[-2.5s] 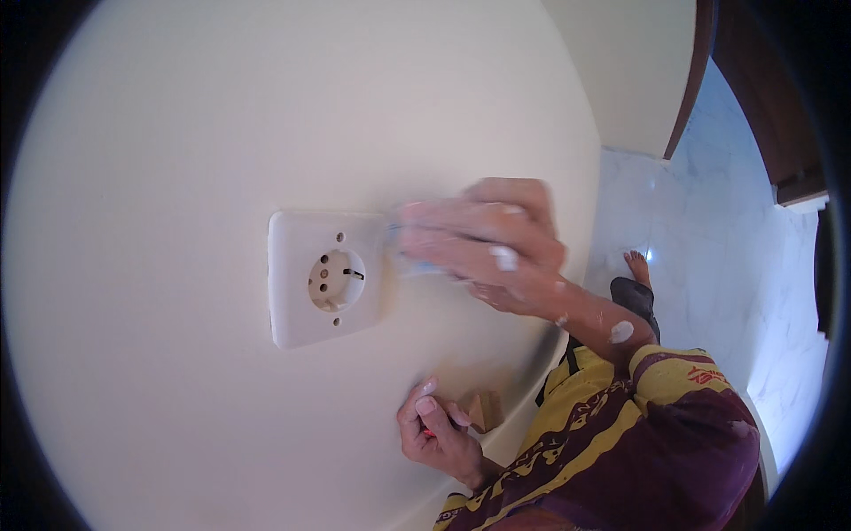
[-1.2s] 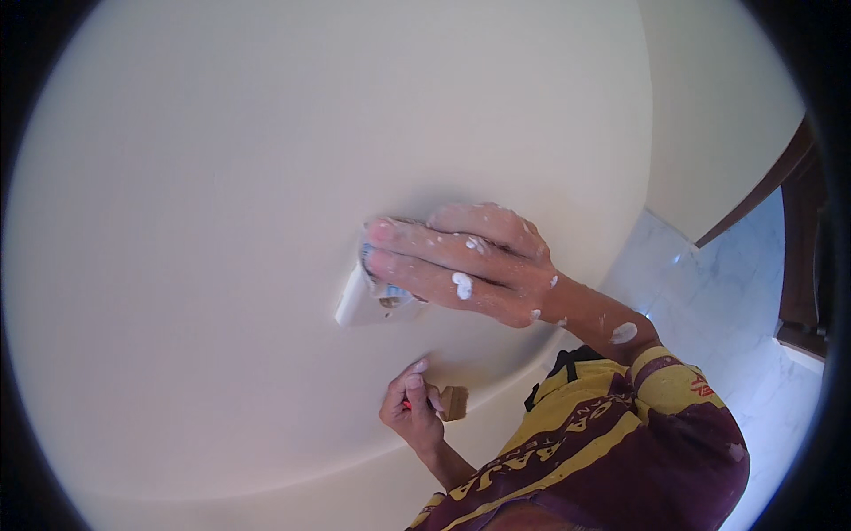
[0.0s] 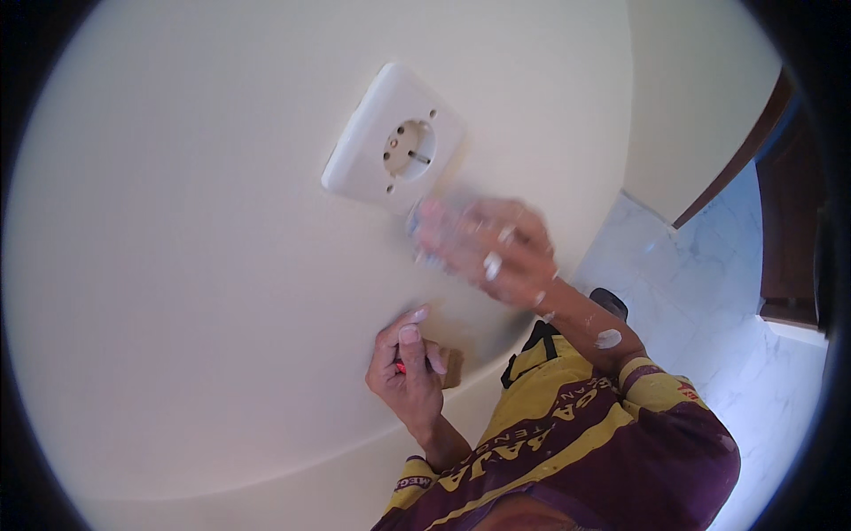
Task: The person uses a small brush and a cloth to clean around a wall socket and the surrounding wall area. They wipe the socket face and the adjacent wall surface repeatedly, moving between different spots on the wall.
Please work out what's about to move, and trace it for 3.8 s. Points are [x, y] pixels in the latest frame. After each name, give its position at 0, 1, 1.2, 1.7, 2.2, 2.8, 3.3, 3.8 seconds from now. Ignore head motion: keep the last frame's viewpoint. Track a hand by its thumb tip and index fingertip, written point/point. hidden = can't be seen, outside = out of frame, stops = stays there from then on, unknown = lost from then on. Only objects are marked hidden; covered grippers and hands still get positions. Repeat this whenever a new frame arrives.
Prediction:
folded paint-stained abrasive cloth: [432, 232] [464, 172] [467, 171] [469, 142] [492, 167] [458, 171] [456, 148] [483, 188]
small wooden paintbrush with red tip: [436, 366] [407, 344] [413, 349] [426, 351] [426, 354] [434, 374] [429, 359] [419, 371]
left hand: [402, 327]/[416, 314] [428, 316]/[444, 307] [440, 322]/[455, 312] [453, 327]/[471, 315] [455, 331]/[469, 317] [465, 355]/[477, 336] [458, 337]/[470, 319] [448, 346]/[461, 335]
right hand: [464, 232]/[443, 221] [435, 186]/[454, 160] [436, 175]/[466, 153] [429, 144]/[466, 124] [458, 176]/[489, 161] [412, 176]/[462, 171] [412, 153]/[448, 142] [441, 194]/[470, 183]

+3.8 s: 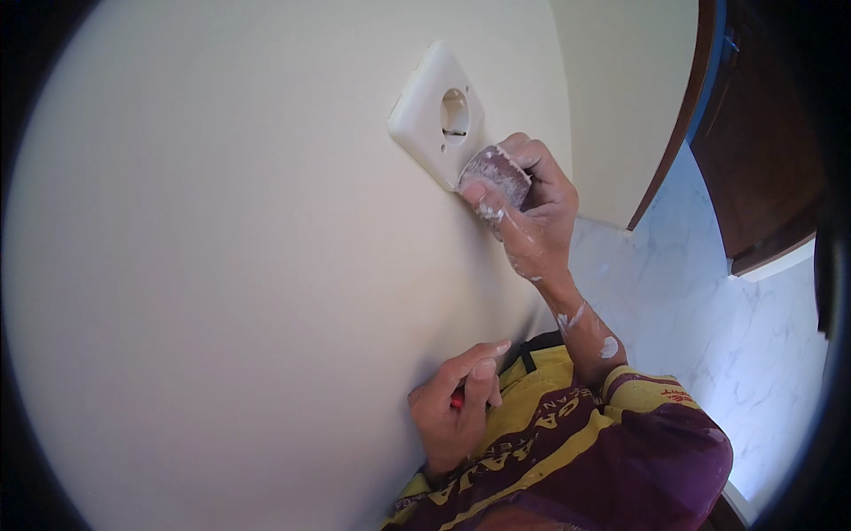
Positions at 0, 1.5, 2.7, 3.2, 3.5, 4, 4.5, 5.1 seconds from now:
folded paint-stained abrasive cloth: [496, 179] [493, 200] [474, 199] [487, 182] [482, 167] [484, 177] [482, 197] [471, 166]
left hand: [484, 361]/[492, 347] [480, 371]/[492, 358] [518, 350]/[524, 340] [535, 328]/[540, 320] [538, 327]/[543, 317] [540, 326]/[545, 318] [539, 327]/[544, 318] [538, 331]/[542, 324]
right hand: [456, 193]/[482, 178] [455, 212]/[488, 200] [452, 197]/[453, 197] [462, 181]/[457, 173] [464, 165]/[459, 166] [464, 176]/[461, 171] [456, 195]/[461, 194] [460, 169]/[464, 165]

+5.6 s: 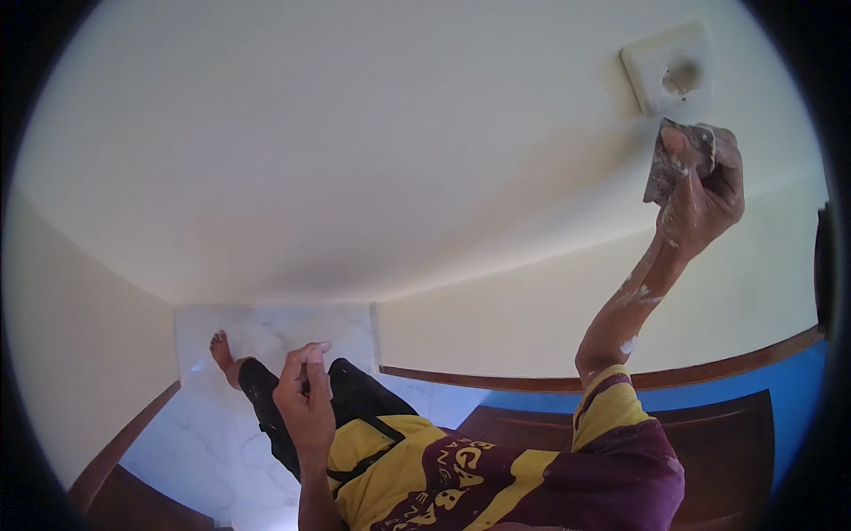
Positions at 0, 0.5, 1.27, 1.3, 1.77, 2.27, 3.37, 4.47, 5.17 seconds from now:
folded paint-stained abrasive cloth: [681, 157] [658, 135] [661, 138] [663, 139] [656, 120] [664, 158] [434, 356] [673, 223] [656, 210]
small wooden paintbrush with red tip: hidden hidden hidden hidden hidden hidden [431, 407] [570, 446] [655, 372]
left hand: [315, 356]/[326, 351] [307, 352]/[317, 347] [327, 352]/[334, 347] [328, 352]/[335, 348] [330, 347]/[338, 342] [328, 351]/[333, 346] [399, 325]/[391, 292] [639, 319]/[587, 289] [658, 289]/[637, 253]
right hand: [670, 130]/[692, 134] [649, 112]/[671, 115] [645, 108]/[670, 112] [645, 112]/[670, 115] [639, 109]/[667, 99] [654, 142]/[680, 142] [421, 355]/[460, 322] [645, 276]/[703, 252] [645, 199]/[670, 197]

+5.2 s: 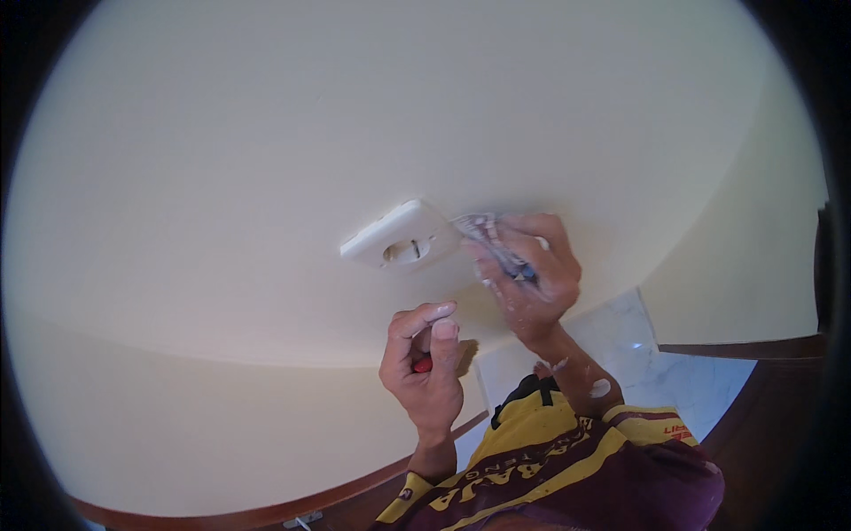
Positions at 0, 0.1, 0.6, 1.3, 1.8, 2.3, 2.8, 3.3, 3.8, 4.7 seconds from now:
folded paint-stained abrasive cloth: [492, 244] [494, 248] [477, 252] [443, 256] [441, 253] [432, 257] [430, 260] [442, 255] [431, 351] [382, 285]
small wooden paintbrush with red tip: [439, 361] [446, 351] [476, 346] [470, 354] [473, 359] [473, 364] [475, 369] [474, 360] hidden hidden
left hand: [445, 322]/[439, 306] [451, 312]/[445, 298] [456, 308]/[451, 299] [444, 320]/[441, 316] [447, 323]/[445, 318] [448, 328]/[444, 323] [450, 332]/[445, 325] [441, 326]/[440, 321] [429, 346]/[428, 335] [370, 274]/[362, 278]
right hand: [472, 251]/[486, 232] [473, 250]/[482, 228] [462, 260]/[463, 223] [438, 271]/[429, 232] [439, 268]/[426, 229] [430, 268]/[414, 234] [428, 275]/[406, 228] [436, 265]/[421, 232] [463, 358]/[441, 339] [499, 363]/[485, 356]

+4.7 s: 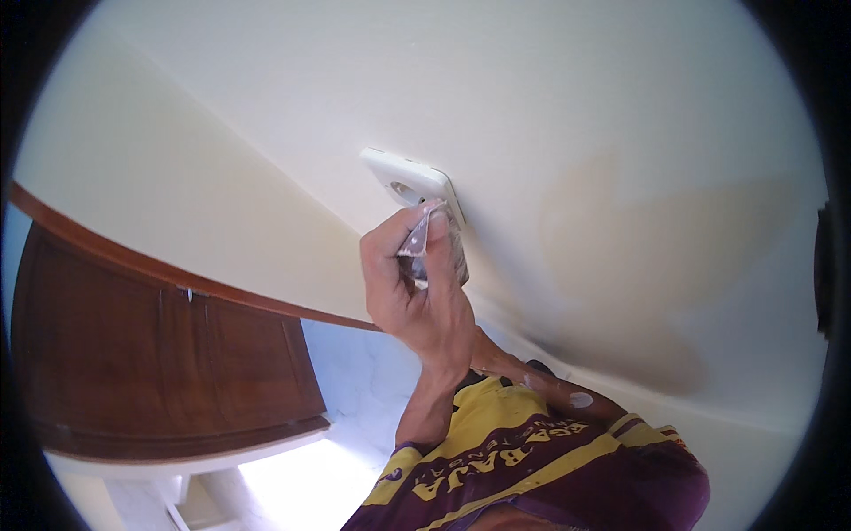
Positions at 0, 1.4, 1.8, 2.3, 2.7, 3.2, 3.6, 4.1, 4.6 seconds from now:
folded paint-stained abrasive cloth: [432, 244] [384, 284] [391, 299] [399, 300] [409, 301] [390, 298] [395, 203] [404, 205] [397, 198]
small wooden paintbrush with red tip: hidden [454, 284] [440, 284] [436, 277] [446, 263] [454, 271] hidden hidden hidden
left hand: [434, 222]/[422, 215] [387, 290]/[366, 288] [384, 304]/[364, 293] [417, 305]/[394, 288] [409, 299]/[408, 293] [398, 283]/[391, 276] [402, 185]/[381, 186] [401, 178]/[384, 185] [394, 170]/[378, 177]
right hand: [442, 340]/[440, 321] [413, 309]/[418, 278] [414, 310]/[400, 269] [411, 298]/[410, 282] [420, 278]/[417, 269] [424, 277]/[422, 270] [448, 307]/[451, 301] [459, 309]/[461, 304] [459, 310]/[460, 303]

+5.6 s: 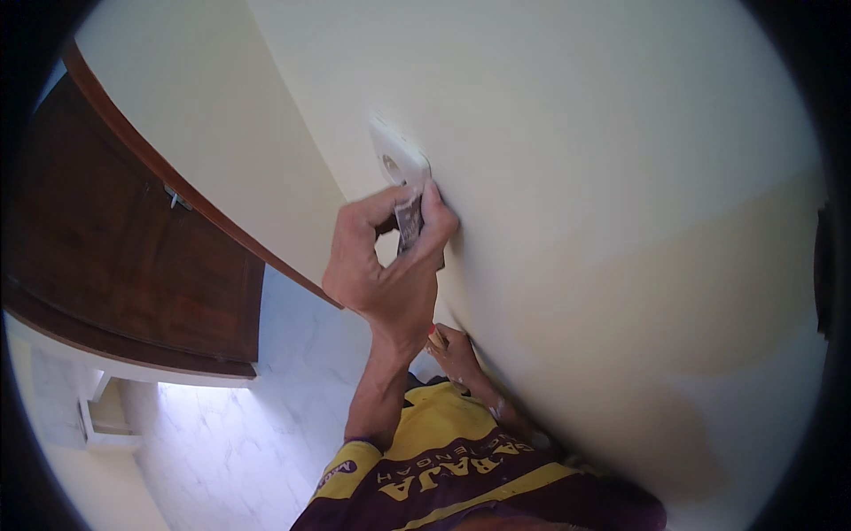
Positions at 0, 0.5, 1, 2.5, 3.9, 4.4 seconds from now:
folded paint-stained abrasive cloth: [412, 223] [411, 231] [406, 233] [408, 247] stops
left hand: [430, 189]/[405, 189] [430, 193]/[406, 195] [423, 191]/[396, 194] [426, 207]/[399, 211] [423, 216]/[400, 221] [421, 214]/[397, 218]

